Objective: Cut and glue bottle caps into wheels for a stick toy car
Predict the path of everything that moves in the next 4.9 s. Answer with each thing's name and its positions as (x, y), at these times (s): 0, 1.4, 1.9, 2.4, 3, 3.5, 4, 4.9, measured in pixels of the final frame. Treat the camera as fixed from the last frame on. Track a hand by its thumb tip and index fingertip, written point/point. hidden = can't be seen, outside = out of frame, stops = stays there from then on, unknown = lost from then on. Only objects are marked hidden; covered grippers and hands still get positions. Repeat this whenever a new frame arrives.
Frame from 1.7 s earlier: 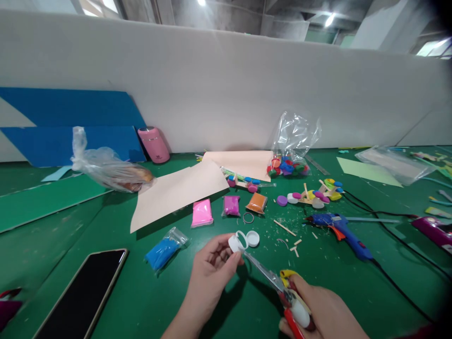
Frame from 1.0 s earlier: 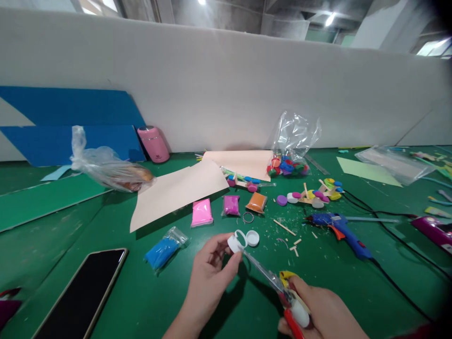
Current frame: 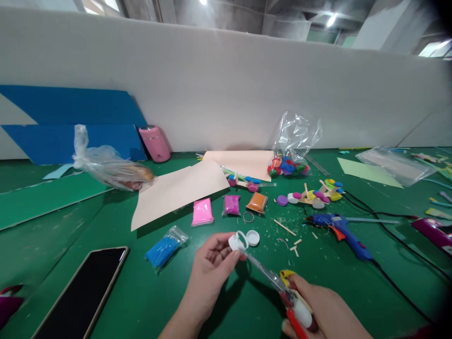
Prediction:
thin white plastic ring: (242, 239) (241, 240) (242, 240) (242, 238) (242, 241) (242, 240) (241, 241) (264, 236)

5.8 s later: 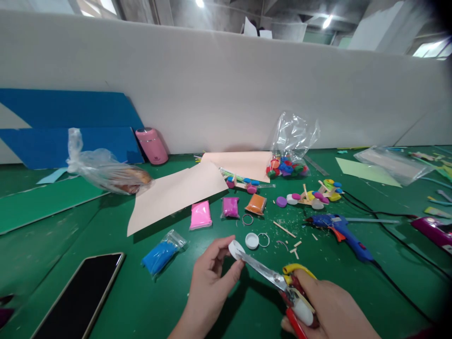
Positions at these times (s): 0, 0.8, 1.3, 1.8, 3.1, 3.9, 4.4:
red and yellow scissors: (287, 290) (287, 289) (286, 287) (286, 291) (286, 287) (288, 286) (291, 277)
white bottle cap: (304, 313) (302, 310) (300, 305) (303, 312) (302, 308) (303, 305) (306, 298)
right hand: (284, 313)/(290, 296) (280, 310)/(292, 300) (277, 302)/(289, 297) (285, 316)/(288, 301) (284, 308)/(287, 295) (282, 308)/(291, 295) (285, 300)/(289, 286)

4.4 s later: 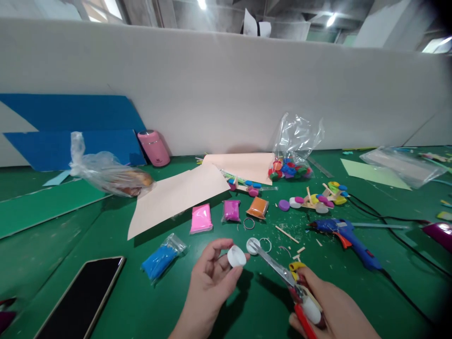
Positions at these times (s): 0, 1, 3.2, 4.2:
red and yellow scissors: (295, 286) (306, 283) (282, 236) (298, 282)
white bottle cap: (237, 256) (235, 262) (226, 259) hidden
white bottle cap: (253, 246) (253, 246) (264, 265) (236, 244)
white bottle cap: (311, 310) (321, 305) hidden (317, 306)
left hand: (237, 262)/(229, 244) (231, 262)/(237, 251) (266, 276)/(266, 261) (229, 243)/(233, 242)
right hand: (288, 312)/(293, 296) (296, 299)/(304, 290) (261, 252)/(261, 251) (288, 307)/(291, 289)

